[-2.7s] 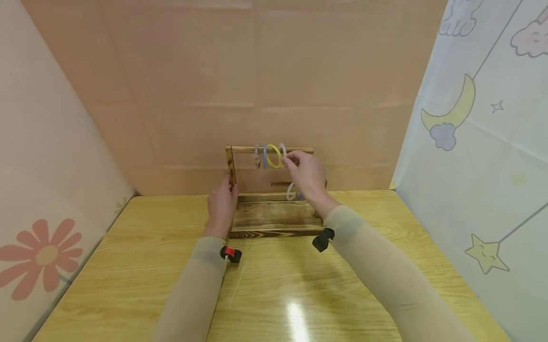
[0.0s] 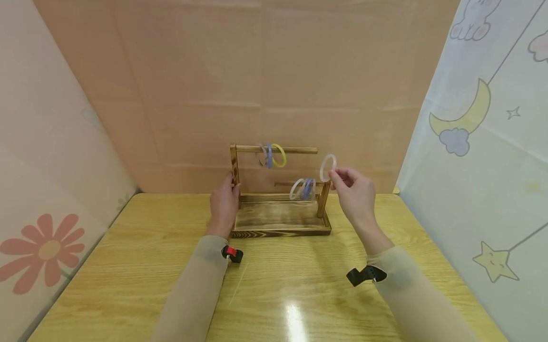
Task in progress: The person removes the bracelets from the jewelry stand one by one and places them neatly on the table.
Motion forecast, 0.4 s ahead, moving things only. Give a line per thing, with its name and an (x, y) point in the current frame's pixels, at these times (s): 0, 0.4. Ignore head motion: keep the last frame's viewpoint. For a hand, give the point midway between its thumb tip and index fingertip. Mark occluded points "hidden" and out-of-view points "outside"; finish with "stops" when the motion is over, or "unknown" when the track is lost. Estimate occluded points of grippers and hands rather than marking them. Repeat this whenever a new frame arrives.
pale pink bracelet: (328, 168) (318, 179)
right hand: (335, 173) (326, 185)

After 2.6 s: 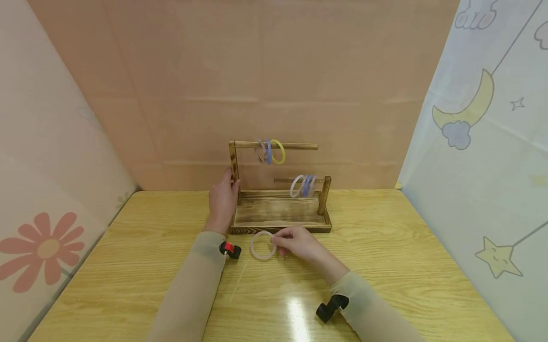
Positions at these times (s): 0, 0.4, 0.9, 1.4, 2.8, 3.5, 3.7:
right hand: (274, 244) (274, 246) (275, 247) (278, 247) (294, 178) (293, 156) (291, 155)

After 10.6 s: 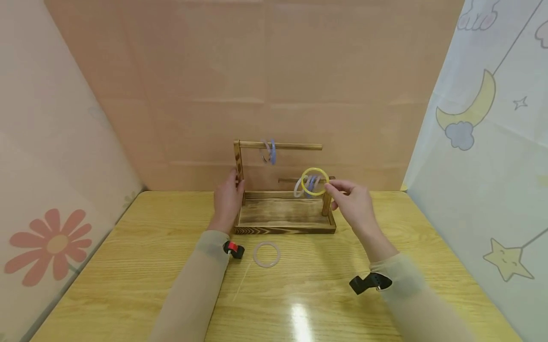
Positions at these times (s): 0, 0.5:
yellow bracelet: (315, 181) (301, 199)
right hand: (330, 185) (316, 202)

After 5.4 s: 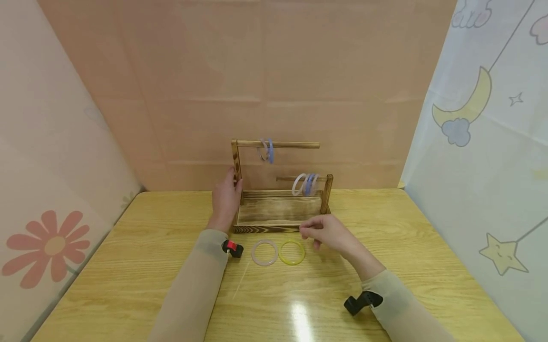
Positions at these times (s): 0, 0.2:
right hand: (305, 232) (303, 222)

